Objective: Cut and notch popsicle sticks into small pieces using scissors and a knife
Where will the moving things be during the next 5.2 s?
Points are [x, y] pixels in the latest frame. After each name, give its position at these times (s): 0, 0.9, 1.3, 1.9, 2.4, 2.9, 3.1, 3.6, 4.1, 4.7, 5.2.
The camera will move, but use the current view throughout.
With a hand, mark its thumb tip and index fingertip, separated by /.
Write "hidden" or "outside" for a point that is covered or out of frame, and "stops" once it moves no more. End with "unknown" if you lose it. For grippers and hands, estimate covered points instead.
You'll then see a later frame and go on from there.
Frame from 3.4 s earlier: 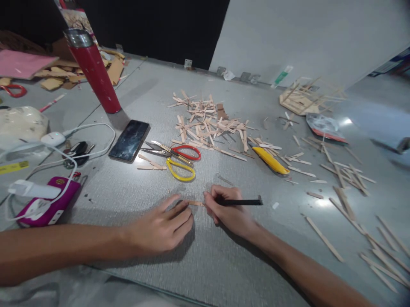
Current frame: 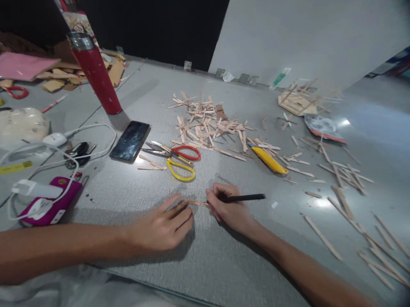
black pen: [240, 198] [247, 209] [235, 222] [227, 186] [251, 176] stops
slim gold craft knife: [176, 155] [176, 155] [176, 155] [176, 155] [166, 150] [216, 169] [256, 195] [244, 207] [239, 180] [235, 178] [240, 172]
wooden popsicle stick: [197, 203] [197, 203] [196, 209] [187, 213] [198, 205] stops
left hand: [185, 224]/[191, 218] [184, 226]/[191, 219] [185, 213]/[189, 210] [172, 199]/[182, 202] [174, 210]/[184, 203] [177, 211]/[187, 199] [179, 222]/[192, 206] [174, 216]/[192, 198] [171, 216]/[191, 200] [166, 213]/[188, 199] [166, 212]/[188, 198]
right hand: [205, 190]/[215, 208] [206, 190]/[218, 208] [207, 192]/[205, 189] [238, 178]/[224, 166] [171, 150]/[169, 152] [217, 151]/[209, 150] [224, 177]/[223, 184] [207, 192]/[211, 209] [224, 178]/[215, 184] [231, 176]/[226, 185] [242, 167]/[237, 192]

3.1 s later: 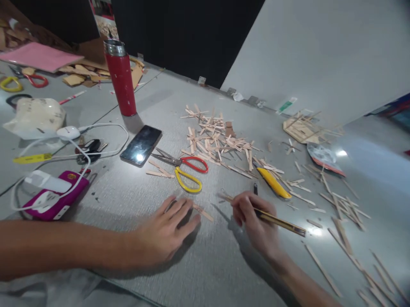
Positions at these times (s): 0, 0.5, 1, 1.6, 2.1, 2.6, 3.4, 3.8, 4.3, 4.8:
slim gold craft knife: [269, 218] [252, 228] [249, 200] [246, 197] [251, 192] [250, 200] [256, 204] [236, 258] [241, 237] [239, 234]
left hand: [181, 233]/[196, 218] [176, 226]/[196, 210] [172, 226]/[195, 212] [168, 222]/[192, 210] [168, 221]/[192, 210] [168, 221]/[191, 210] [170, 222]/[194, 211] [177, 223]/[196, 210] [182, 225]/[197, 211] [180, 225]/[197, 210]
right hand: [235, 195]/[231, 201] [214, 207]/[216, 225] [233, 195]/[221, 199] [241, 195]/[232, 202] [253, 187]/[243, 211] [248, 188]/[239, 207] [237, 196]/[226, 207] [213, 226]/[221, 239] [210, 212]/[213, 226] [209, 213]/[213, 227]

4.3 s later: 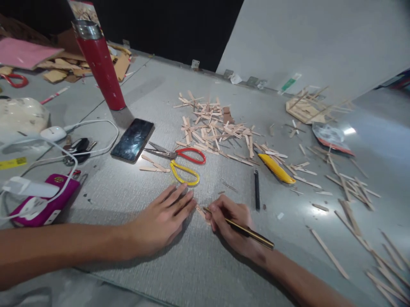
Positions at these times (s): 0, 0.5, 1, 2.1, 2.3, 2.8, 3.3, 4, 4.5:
slim gold craft knife: [241, 229] [239, 226] [236, 233] [240, 236] [241, 236] [250, 245] [240, 234] [241, 237] [248, 222]
right hand: [208, 205]/[213, 219] [207, 206]/[213, 220] [205, 209]/[212, 226] [208, 213]/[214, 230] [208, 213]/[214, 229] [217, 217]/[217, 235] [209, 211]/[216, 228] [209, 216]/[217, 231] [226, 197]/[224, 194]

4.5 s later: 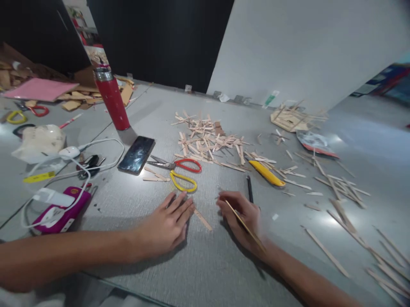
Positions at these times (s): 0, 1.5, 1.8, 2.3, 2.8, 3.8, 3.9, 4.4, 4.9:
slim gold craft knife: [243, 223] [222, 163] stops
yellow utility knife: [266, 172] hidden [238, 199] [237, 198] [237, 188] [230, 184] [231, 185] [234, 183] [236, 180]
left hand: [187, 225]/[195, 208] [186, 221]/[191, 205] [187, 222]/[191, 205] [187, 223]/[191, 205] [186, 222]/[191, 205] [186, 221]/[191, 204] [185, 220]/[191, 204] [185, 220]/[191, 205] [182, 218]/[191, 204]

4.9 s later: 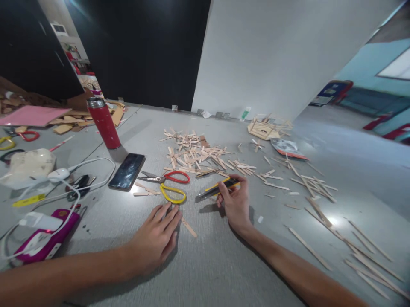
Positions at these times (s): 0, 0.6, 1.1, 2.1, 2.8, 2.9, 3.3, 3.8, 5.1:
yellow utility knife: [220, 188] [218, 188] [217, 188] [218, 187] [219, 184] [217, 184] [201, 187] [175, 206] [173, 213]
left hand: [174, 231]/[182, 215] [175, 231]/[183, 216] [175, 231]/[183, 216] [174, 231]/[183, 216] [172, 230]/[182, 216] [172, 230]/[182, 216] [179, 227]/[190, 210] [173, 204]/[167, 219] [182, 211]/[181, 219]
right hand: [218, 180]/[230, 178] [217, 181]/[229, 179] [212, 183]/[231, 170] [220, 181]/[231, 180] [233, 180]/[234, 181] [233, 181]/[234, 182] [219, 188]/[222, 192] [193, 227]/[193, 217] [190, 223]/[178, 227]

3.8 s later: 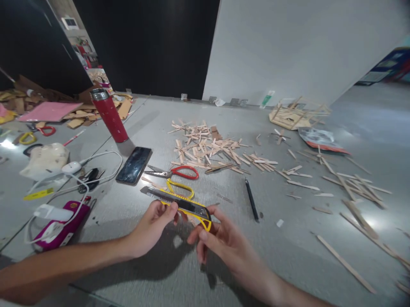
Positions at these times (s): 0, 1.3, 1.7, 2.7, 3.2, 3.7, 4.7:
yellow utility knife: [180, 205] [178, 212] [180, 215] [183, 206] [180, 209] [181, 200] [267, 186]
left hand: [177, 203]/[172, 217] [186, 211]/[186, 218] [189, 215]/[188, 225] [184, 205]/[181, 196] [185, 201]/[176, 201] [182, 204]/[178, 208] [181, 226]/[188, 214]
right hand: [199, 231]/[200, 217] [196, 224]/[183, 226] [194, 227]/[186, 236] [203, 221]/[191, 212] [201, 224]/[183, 228] [200, 225]/[204, 206] [243, 190]/[234, 179]

